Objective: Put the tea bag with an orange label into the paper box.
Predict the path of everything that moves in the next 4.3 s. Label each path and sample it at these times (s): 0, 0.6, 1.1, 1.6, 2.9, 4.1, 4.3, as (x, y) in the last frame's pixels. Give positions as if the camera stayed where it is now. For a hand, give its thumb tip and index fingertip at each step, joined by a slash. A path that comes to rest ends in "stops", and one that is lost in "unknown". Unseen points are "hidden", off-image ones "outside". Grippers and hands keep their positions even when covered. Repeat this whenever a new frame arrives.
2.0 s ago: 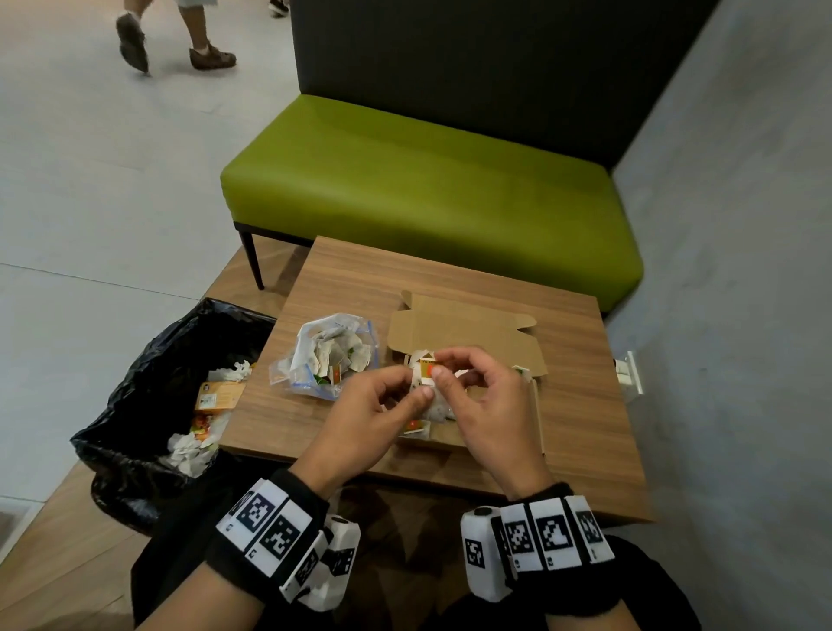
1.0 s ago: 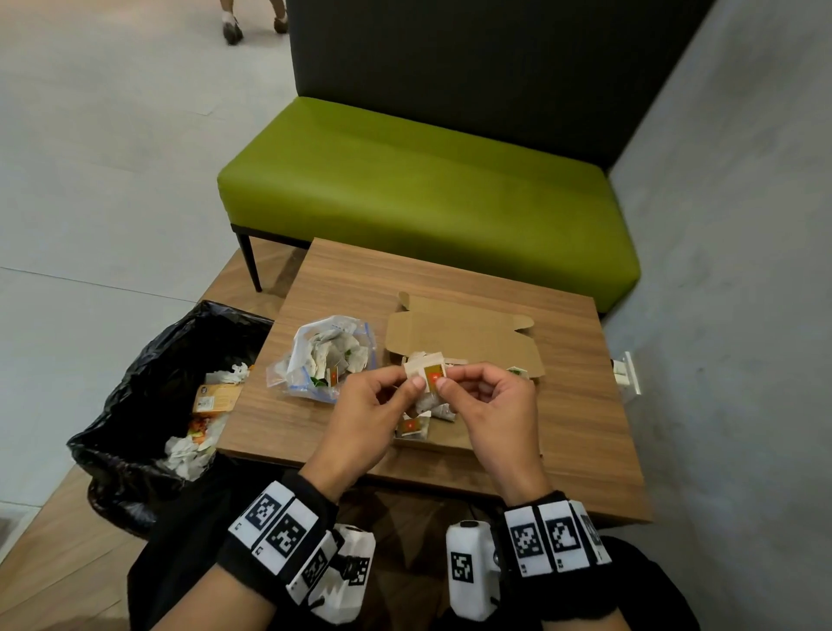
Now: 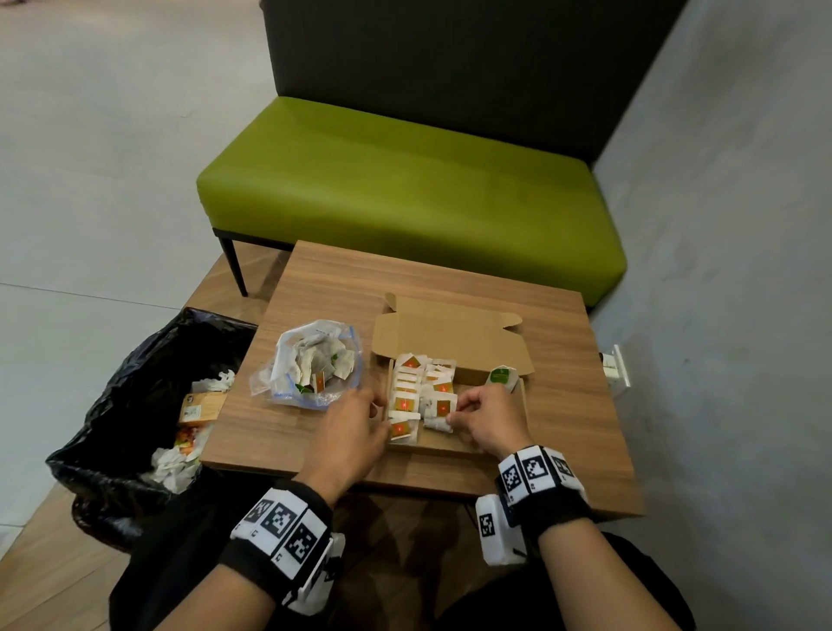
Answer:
clear plastic zip bag: (313, 363) (313, 363) (313, 363) (313, 363) (315, 375) (621, 454) (618, 454)
left hand: (391, 417)/(391, 396) (390, 422)/(393, 400) (392, 423)/(393, 400) (392, 423)/(389, 404) (300, 390)/(290, 349) (609, 463)/(598, 421) (608, 470)/(594, 420)
right hand: (443, 417)/(448, 417) (436, 423)/(453, 427) (428, 422)/(452, 426) (430, 415)/(457, 427) (347, 369)/(345, 355) (638, 453)/(632, 429) (623, 451)/(623, 437)

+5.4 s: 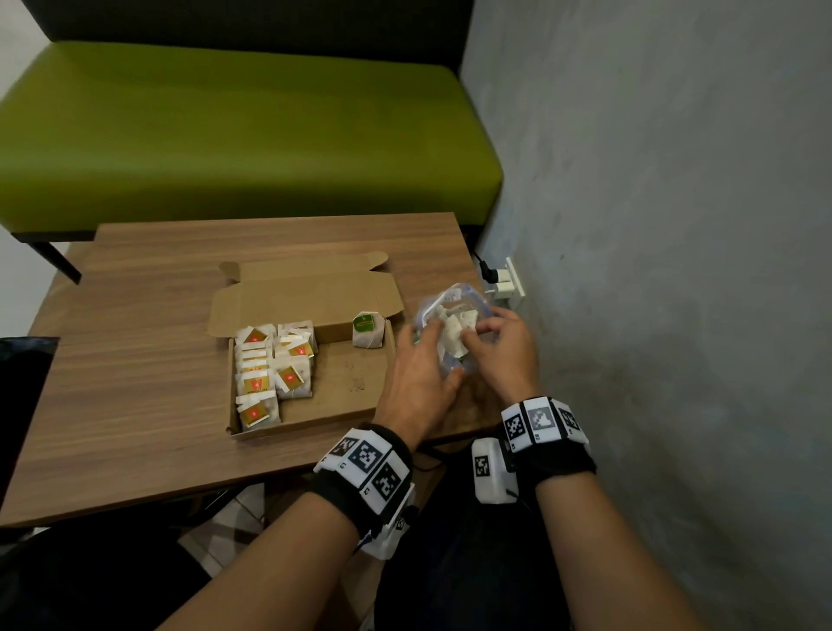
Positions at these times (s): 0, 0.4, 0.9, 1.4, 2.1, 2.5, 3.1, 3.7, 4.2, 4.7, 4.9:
tea bag with orange label: (459, 329) (470, 321) (474, 315) (440, 319) (389, 332) (341, 353) (293, 386) (288, 380) (288, 376) stops
tea bag with orange label: hidden hidden hidden hidden (351, 329) (221, 326) (212, 359) (239, 369) (277, 378) (297, 399) (297, 399)
left hand: (464, 366)/(440, 310) (453, 360)/(433, 309) (463, 363)/(451, 305) (426, 332)/(425, 314) (356, 330)/(362, 315) (223, 325)/(232, 314) (211, 358)/(217, 341) (238, 368)/(224, 345) (263, 379)/(260, 359) (237, 384)/(238, 360) (239, 388)/(243, 366)
right hand: (461, 332)/(465, 333) (477, 318)/(476, 321) (479, 313)/(483, 320) (436, 304)/(432, 311) (393, 330)/(397, 325) (345, 351)/(349, 345) (293, 383)/(309, 373) (278, 397)/(308, 366) (285, 382)/(291, 384) (296, 396)/(311, 384) (294, 410)/(319, 391)

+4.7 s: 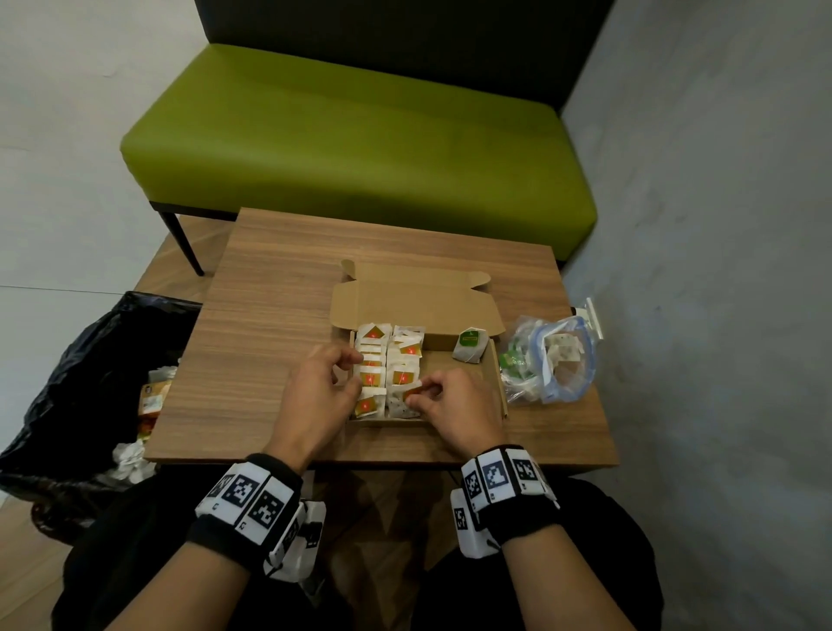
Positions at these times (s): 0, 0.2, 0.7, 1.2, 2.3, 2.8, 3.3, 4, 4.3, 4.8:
clear plastic zip bag: (549, 359) (549, 359) (549, 359) (544, 359) (562, 374) (568, 378) (582, 388) stops
tea bag with orange label: hidden hidden hidden hidden hidden (568, 383) (584, 368) (493, 354) (438, 359) (404, 401)
left hand: (360, 374)/(365, 352) (361, 378)/(365, 358) (363, 382)/(364, 365) (407, 373)/(409, 358) (552, 414)/(545, 384) (563, 416)/(555, 389) (585, 405)/(569, 354) (491, 352)/(494, 346) (428, 355)/(433, 354) (347, 368)/(355, 366)
right hand: (405, 395)/(416, 387) (401, 408)/(423, 395) (390, 397)/(419, 389) (576, 333)/(581, 336) (576, 386)/(583, 387) (579, 373)/(589, 387) (596, 363)/(590, 384) (495, 356)/(497, 357) (443, 358)/(444, 356) (410, 395)/(412, 401)

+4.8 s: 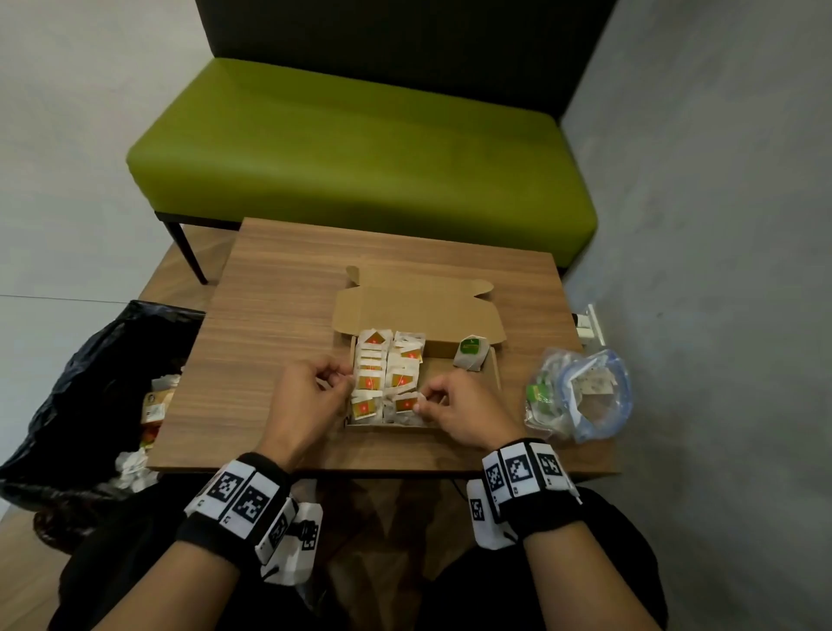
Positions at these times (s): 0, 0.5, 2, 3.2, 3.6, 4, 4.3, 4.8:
clear plastic zip bag: (578, 394) (578, 394) (578, 393) (563, 385) (562, 382) (564, 386) (573, 393) (577, 394)
tea bag with orange label: hidden hidden (582, 410) hidden (599, 377) (633, 360) (606, 378) (508, 369)
left hand: (349, 376)/(356, 374) (355, 379)/(359, 374) (574, 423)/(565, 371) (591, 430)/(554, 373) (589, 420)/(551, 360) (582, 423)/(557, 368) (580, 389)/(563, 353) (498, 360)/(500, 357)
right hand: (411, 403)/(413, 409) (402, 418)/(418, 413) (608, 416)/(605, 380) (585, 404)/(589, 401) (615, 381)/(607, 368) (630, 367)/(632, 332) (601, 388)/(614, 343) (503, 377)/(512, 329)

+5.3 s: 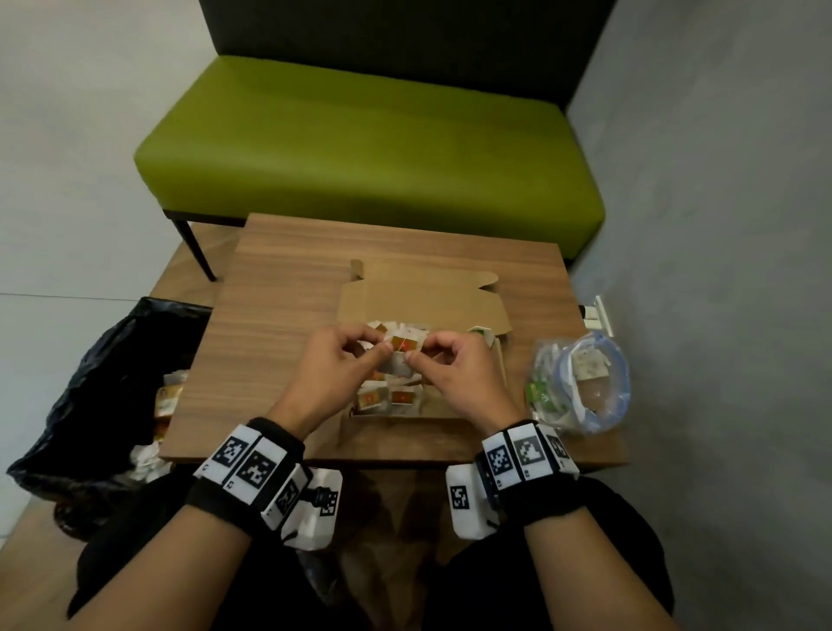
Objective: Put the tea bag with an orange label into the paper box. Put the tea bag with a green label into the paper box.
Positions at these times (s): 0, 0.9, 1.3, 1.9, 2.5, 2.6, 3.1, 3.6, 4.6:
clear plastic zip bag: (580, 384) (580, 384) (580, 384) (580, 384) (577, 389) (583, 387) (589, 382) (580, 394) (562, 391)
tea bag with orange label: (403, 350) (386, 397) (378, 388) (403, 387) (408, 395) stops
left hand: (390, 342)/(394, 342) (374, 373)/(371, 370) (372, 366)/(375, 361) (380, 386)/(374, 373) (386, 394)/(377, 348) (403, 383)/(391, 335) (581, 391)/(595, 363) (580, 423)/(566, 364) (576, 416)/(557, 402)
right hand: (407, 353)/(412, 361) (390, 396)/(389, 387) (373, 395)/(382, 377) (390, 365)/(392, 367) (603, 323)/(606, 323) (629, 349)/(638, 345) (599, 390)/(595, 375) (620, 399)/(602, 349) (555, 383)/(555, 370)

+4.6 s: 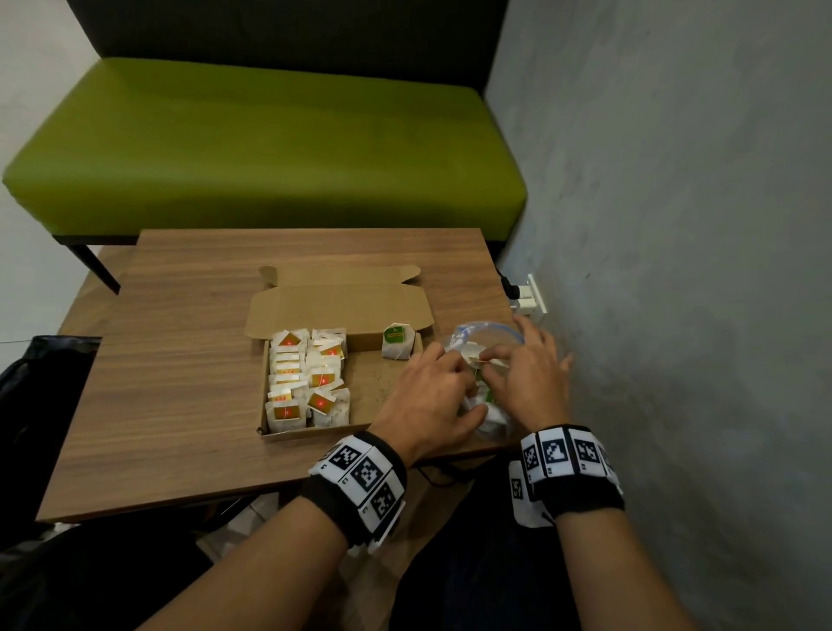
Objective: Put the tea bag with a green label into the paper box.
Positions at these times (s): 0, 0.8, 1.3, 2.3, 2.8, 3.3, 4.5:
tea bag with orange label: hidden (492, 351) (473, 326) (372, 346) (335, 381) (346, 406) (318, 407)
left hand: (492, 402)/(477, 390) (491, 351)/(492, 328) (462, 314)/(468, 319) (358, 336)/(369, 337) (303, 363)/(309, 354) (332, 392)/(329, 365) (313, 368)/(314, 356)
right hand: (477, 370)/(477, 357) (492, 362)/(495, 350) (505, 363)/(499, 340) (381, 338)/(384, 329) (348, 376)/(347, 379) (359, 402)/(357, 402) (323, 401)/(340, 401)

